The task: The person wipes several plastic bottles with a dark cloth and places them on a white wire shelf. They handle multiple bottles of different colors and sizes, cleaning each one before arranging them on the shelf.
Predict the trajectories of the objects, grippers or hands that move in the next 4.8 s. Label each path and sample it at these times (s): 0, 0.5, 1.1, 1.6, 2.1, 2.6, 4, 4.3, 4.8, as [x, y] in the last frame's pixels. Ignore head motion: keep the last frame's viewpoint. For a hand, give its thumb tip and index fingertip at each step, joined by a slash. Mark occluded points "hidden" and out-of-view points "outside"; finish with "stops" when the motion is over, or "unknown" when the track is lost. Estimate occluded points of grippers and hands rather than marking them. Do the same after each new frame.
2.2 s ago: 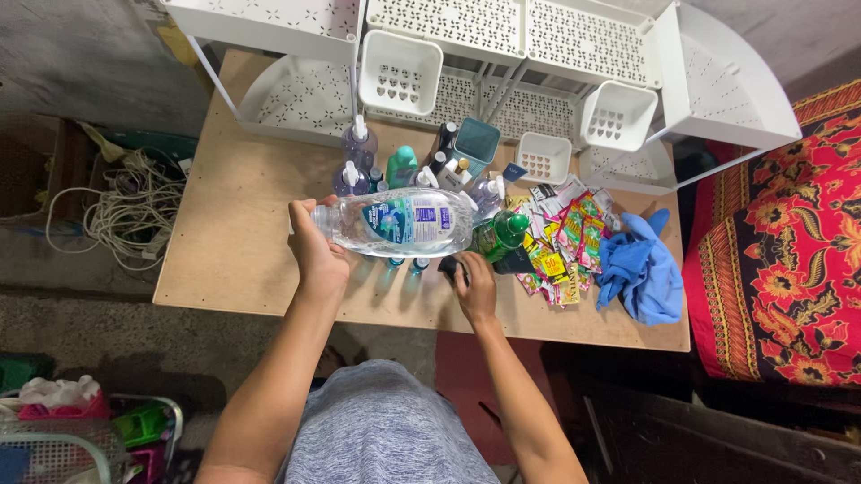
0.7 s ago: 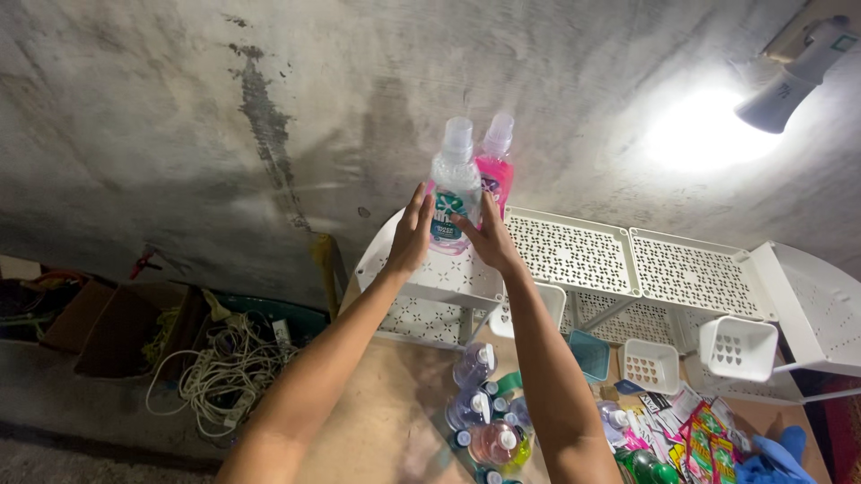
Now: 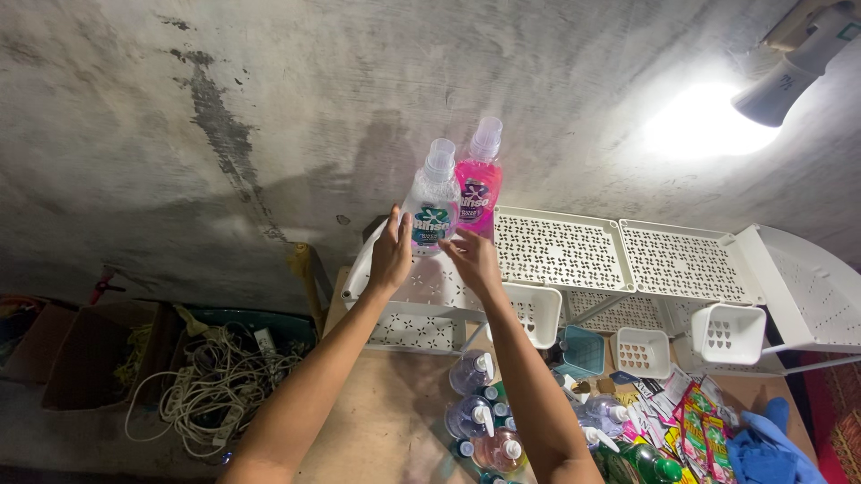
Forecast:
clear Rinso bottle with teal label: [432, 206] [427, 201] [416, 196] stops
translucent purple pump bottle: [465, 418] [465, 418] [465, 418] [465, 418] [479, 396] [551, 416] [601, 432] [554, 407] [500, 394]
small black cloth: hidden hidden hidden outside outside outside [681, 466] [656, 434] [597, 439]
left hand: [408, 216]/[394, 204] [405, 217]/[391, 205] [456, 350]/[441, 320] [450, 398]/[445, 382] [508, 430]/[480, 372] [591, 463]/[565, 395] [619, 462]/[588, 411] [557, 429]/[536, 411] [467, 396]/[491, 389]
right hand: [439, 241]/[457, 224] [438, 243]/[454, 219] [489, 351]/[491, 334] [478, 425]/[474, 401] [504, 400]/[522, 352] [629, 453]/[646, 418] [673, 475]/[679, 460] [648, 436]/[656, 422] [585, 436]/[601, 428]

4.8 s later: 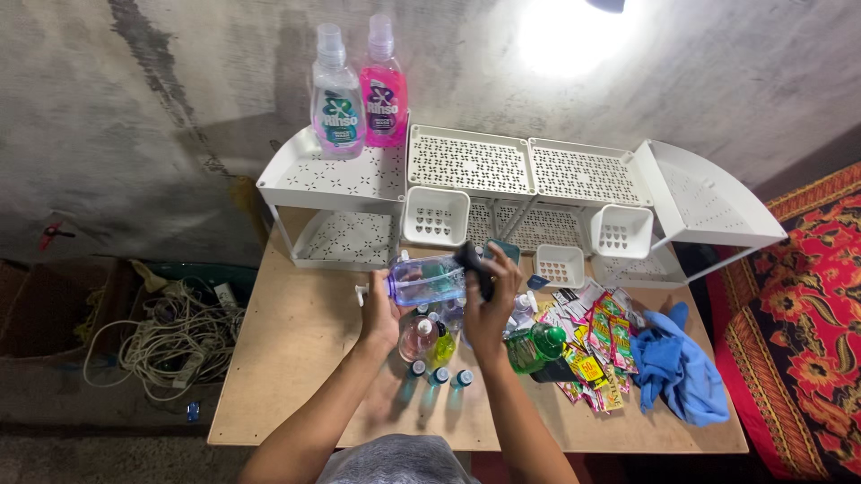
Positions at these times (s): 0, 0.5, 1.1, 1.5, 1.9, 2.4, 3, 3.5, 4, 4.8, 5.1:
translucent purple pump bottle: [424, 281] [417, 268] [406, 246] [415, 241] [422, 241] [432, 235] [426, 242] [433, 244] [430, 240] stops
small black cloth: [475, 268] [476, 253] [441, 238] [442, 227] [471, 230] [413, 244] [466, 226] [485, 236] [435, 234] [457, 238] [486, 230]
left hand: [385, 269]/[408, 265] [365, 261]/[389, 251] [363, 238]/[384, 225] [378, 232]/[394, 215] [381, 235]/[397, 216] [388, 229]/[404, 214] [390, 230]/[406, 217] [389, 231]/[405, 218] [387, 231]/[401, 219] [380, 229]/[394, 222] [376, 231]/[390, 220]
right hand: [471, 274]/[481, 263] [475, 261]/[480, 238] [443, 251]/[436, 227] [445, 245]/[442, 222] [475, 242]/[470, 218] [419, 267]/[408, 238] [467, 239]/[463, 213] [488, 245]/[488, 220] [435, 251]/[432, 227] [454, 248]/[454, 226] [484, 234]/[490, 214]

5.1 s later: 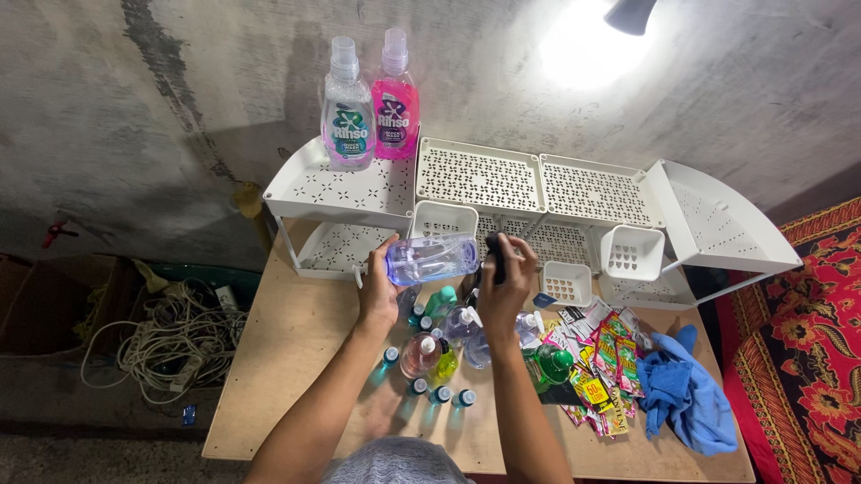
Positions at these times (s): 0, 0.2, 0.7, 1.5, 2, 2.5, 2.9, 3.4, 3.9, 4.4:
small black cloth: [494, 254] [423, 262] [499, 242] [493, 243] [486, 244] [433, 266] [495, 241] [478, 238] [425, 262] [496, 236]
left hand: [381, 247]/[396, 236] [388, 243]/[403, 236] [390, 243]/[405, 236] [388, 244]/[408, 243] [383, 245]/[408, 245] [392, 244]/[409, 244] [389, 246]/[408, 245] [395, 247]/[409, 236] [400, 247]/[410, 233] [389, 238]/[405, 233]
right hand: [492, 257]/[498, 237] [432, 282]/[426, 259] [500, 251]/[506, 224] [493, 258]/[494, 230] [490, 250]/[485, 228] [432, 284]/[423, 264] [497, 251]/[500, 227] [484, 249]/[481, 229] [427, 285]/[420, 261] [497, 249]/[503, 222]

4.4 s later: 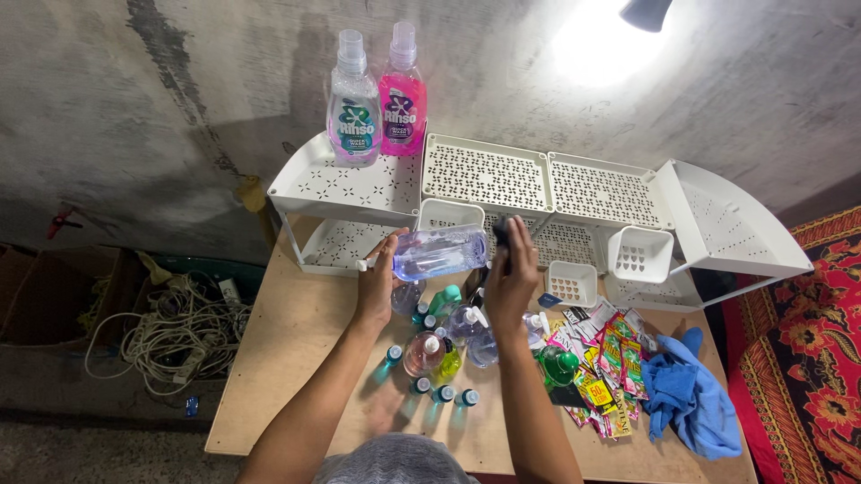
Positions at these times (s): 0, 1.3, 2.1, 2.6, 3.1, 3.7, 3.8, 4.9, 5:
translucent purple pump bottle: [437, 253] [443, 251] [443, 250] [441, 253] [442, 245] [419, 253] [413, 255] [405, 271] [407, 270]
small black cloth: [500, 235] [506, 251] [512, 243] [468, 244] [419, 275] [511, 248] [497, 252] [447, 271] [464, 265]
left hand: [392, 237]/[408, 231] [398, 237]/[420, 240] [398, 243]/[418, 240] [397, 245]/[416, 244] [388, 238]/[416, 243] [365, 239]/[405, 243] [365, 240]/[404, 246] [374, 250]/[408, 252] [371, 251]/[406, 253]
right hand: [501, 249]/[507, 221] [502, 254]/[510, 229] [510, 251]/[513, 222] [467, 261]/[469, 241] [427, 289]/[423, 271] [508, 252]/[516, 229] [494, 264]/[500, 238] [454, 286]/[453, 261] [462, 276]/[463, 252]

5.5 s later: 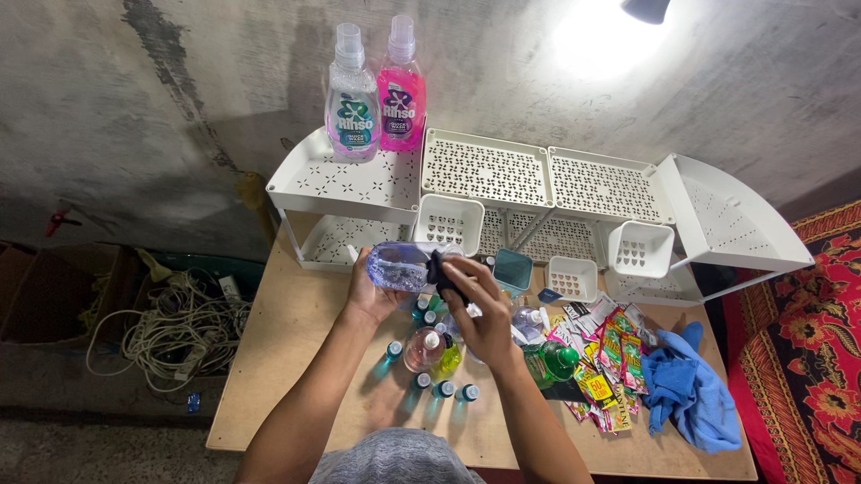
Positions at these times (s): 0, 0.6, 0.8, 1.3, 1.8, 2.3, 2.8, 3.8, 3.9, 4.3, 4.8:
translucent purple pump bottle: [408, 266] [408, 267] [408, 268] [407, 265] [415, 285] [426, 314] [442, 322] [535, 241] [557, 231] [618, 177] [580, 159]
small black cloth: [441, 273] [471, 264] [442, 273] [476, 257] [477, 278] [482, 355] [488, 373] [497, 374] stops
left hand: [373, 246]/[407, 248] [362, 249]/[402, 252] [378, 244]/[406, 247] [367, 247]/[401, 250] [375, 260]/[410, 264] [390, 285]/[418, 290] [409, 289]/[428, 294] [563, 223]/[555, 191] [585, 227]/[575, 173] [615, 191]/[601, 171] [590, 158]/[569, 154]
right hand: [451, 291]/[455, 262] [472, 278]/[477, 248] [448, 290]/[445, 261] [479, 267]/[486, 240] [484, 289]/[485, 262] [485, 366]/[486, 345] [494, 381]/[494, 364] [536, 271]/[567, 234] [557, 259]/[588, 225] [617, 197]/[655, 177] [573, 175]/[602, 159]

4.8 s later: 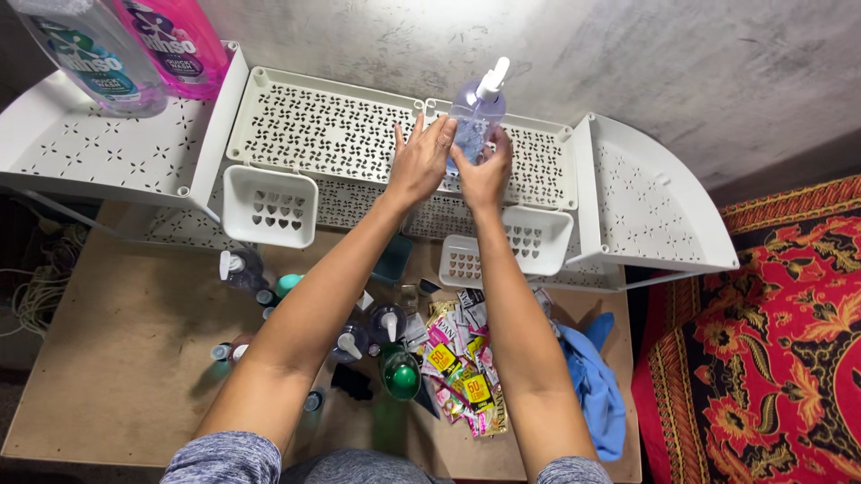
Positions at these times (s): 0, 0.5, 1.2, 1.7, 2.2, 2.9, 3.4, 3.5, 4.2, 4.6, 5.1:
small black cloth: [351, 382] [351, 382] [351, 382] [351, 382] [351, 382] hidden hidden hidden hidden [456, 446] [389, 446]
green Sunlight dish soap bottle: [400, 374] [400, 374] [400, 374] [400, 374] [397, 365] [377, 445] [355, 456] [336, 453] [318, 427] [341, 373] [367, 386]
left hand: [451, 130]/[443, 118] [429, 124]/[436, 124] [434, 119]/[425, 105] [383, 295]/[373, 268] [348, 391]/[340, 357] outside/[375, 426] outside/[351, 445] [345, 478]/[324, 442] [232, 433]/[236, 425] [242, 408]/[260, 384] [279, 404]/[300, 383]
right hand: [451, 146]/[492, 125] [503, 131]/[493, 125] [498, 122]/[492, 110] [442, 322]/[450, 286] [375, 381]/[411, 358] [372, 473]/[449, 400] [364, 483]/[402, 396] [381, 442]/[396, 381] [372, 400]/[381, 383] [454, 456]/[470, 458] [398, 438]/[384, 425]

